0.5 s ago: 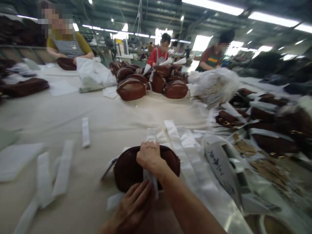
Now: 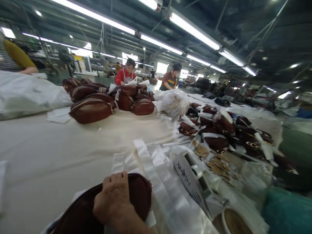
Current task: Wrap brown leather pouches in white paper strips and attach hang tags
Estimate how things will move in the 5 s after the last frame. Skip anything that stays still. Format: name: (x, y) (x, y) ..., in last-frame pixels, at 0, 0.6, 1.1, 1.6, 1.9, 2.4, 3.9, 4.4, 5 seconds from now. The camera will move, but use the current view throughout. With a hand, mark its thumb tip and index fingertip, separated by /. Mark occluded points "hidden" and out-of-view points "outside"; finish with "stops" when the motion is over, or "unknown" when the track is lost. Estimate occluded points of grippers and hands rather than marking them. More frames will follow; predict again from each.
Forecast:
brown leather pouch: (102, 208) (110, 212) (114, 214) (114, 217) (116, 215) (117, 214) (107, 219) stops
white paper wrapping strip: (119, 162) outside outside (118, 167) (122, 163) (117, 165) (114, 203) (111, 204) (109, 202)
right hand: (95, 198)/(104, 185) (103, 190)/(103, 188) (106, 189)/(102, 191) (115, 167)/(112, 167) (116, 160)/(117, 158) (104, 157)/(108, 158) (107, 218)/(105, 226) outside outside

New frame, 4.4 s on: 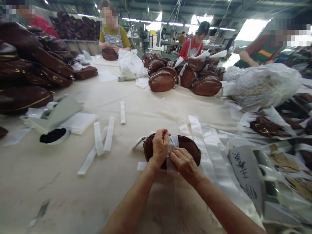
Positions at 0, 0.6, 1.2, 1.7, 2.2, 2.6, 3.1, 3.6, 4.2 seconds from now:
white paper wrapping strip: (173, 146) (173, 144) (172, 145) (173, 147) (173, 153) (173, 152) (173, 157) (173, 152) (173, 150)
left hand: (166, 134)/(168, 133) (168, 161)/(174, 149) (170, 161)/(174, 152) (172, 164)/(175, 160) (174, 171)/(175, 162) (175, 174)/(176, 162) (175, 172)/(176, 164) (166, 175)/(172, 171) (169, 163)/(170, 169)
right hand: (170, 157)/(168, 160) (173, 157)/(169, 158) (171, 160)/(167, 164) (177, 166)/(170, 167) (186, 207)/(174, 197) (172, 214)/(166, 216) (179, 210)/(168, 210) (180, 150)/(175, 154) (173, 145)/(174, 150)

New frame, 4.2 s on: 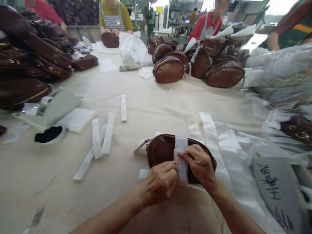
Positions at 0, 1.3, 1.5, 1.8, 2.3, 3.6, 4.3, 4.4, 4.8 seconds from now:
brown leather pouch: (180, 158) (179, 155) (174, 153) (171, 151) (169, 151) (177, 153) (182, 158) stops
white paper wrapping strip: (181, 158) (179, 151) (178, 151) (177, 149) (176, 149) (179, 149) (184, 152) stops
piece of clear tape: hidden hidden hidden hidden outside outside (179, 148) (181, 148) (182, 146)
left hand: (176, 176)/(176, 183) (184, 177)/(186, 167) (184, 178)/(187, 168) (185, 176)/(190, 169) (185, 177)/(189, 170) (184, 177)/(185, 165) stops
right hand: (181, 152)/(182, 158) (234, 173)/(229, 165) outside outside outside outside (184, 143)/(186, 146) (182, 145)/(184, 146) (182, 143)/(183, 136)

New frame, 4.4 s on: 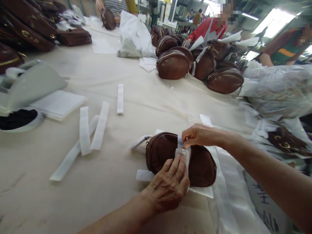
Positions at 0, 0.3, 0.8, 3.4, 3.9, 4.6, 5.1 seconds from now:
brown leather pouch: (181, 160) (182, 159) (183, 160) (186, 165) stops
white paper wrapping strip: (183, 153) (183, 152) (184, 150) (184, 161) stops
right hand: (185, 145)/(186, 147) (184, 144)/(184, 137) (189, 169)/(179, 161) outside outside outside unknown

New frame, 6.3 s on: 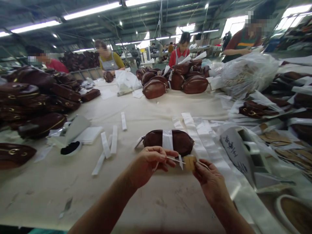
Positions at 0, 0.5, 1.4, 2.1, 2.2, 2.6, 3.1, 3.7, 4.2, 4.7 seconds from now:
brown and white hang tag with string: (189, 162) (174, 164) (178, 171) (172, 182) (168, 182) (151, 157) (150, 132) (149, 134) (156, 135) (157, 135)
left hand: (167, 161)/(164, 162) (171, 160)/(168, 162) (170, 164)/(168, 167) (170, 174)/(169, 177) (167, 172)/(169, 175) (145, 152)/(148, 157) (144, 144)/(148, 141) (144, 141)/(146, 136) (143, 144)/(145, 139) (144, 143)/(145, 144)
right hand: (197, 164)/(201, 162) (175, 172)/(171, 160) (178, 168)/(178, 173) (173, 175)/(170, 164) (168, 172)/(164, 161) (148, 157)/(151, 157) (146, 131)/(151, 133) (142, 134)/(146, 137) (142, 137)/(147, 139) (143, 137)/(147, 140)

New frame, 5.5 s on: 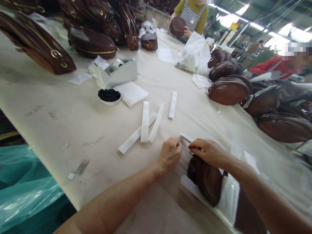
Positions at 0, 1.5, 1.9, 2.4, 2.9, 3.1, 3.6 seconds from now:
brown and white hang tag with string: (219, 170) (201, 158) (202, 159) (205, 168) (197, 167) (198, 168) (201, 166)
left hand: (177, 147)/(179, 151) (186, 151)/(187, 151) (188, 152)/(187, 152) (189, 145)/(186, 145) (188, 143)/(185, 144) (193, 147)/(189, 147) (194, 150)/(191, 150)
right hand: (192, 149)/(188, 152) (190, 149)/(188, 153) (191, 150)/(189, 153) (196, 155)/(194, 154) (203, 166)/(192, 158) (208, 171)/(193, 159) (203, 164)/(197, 157)

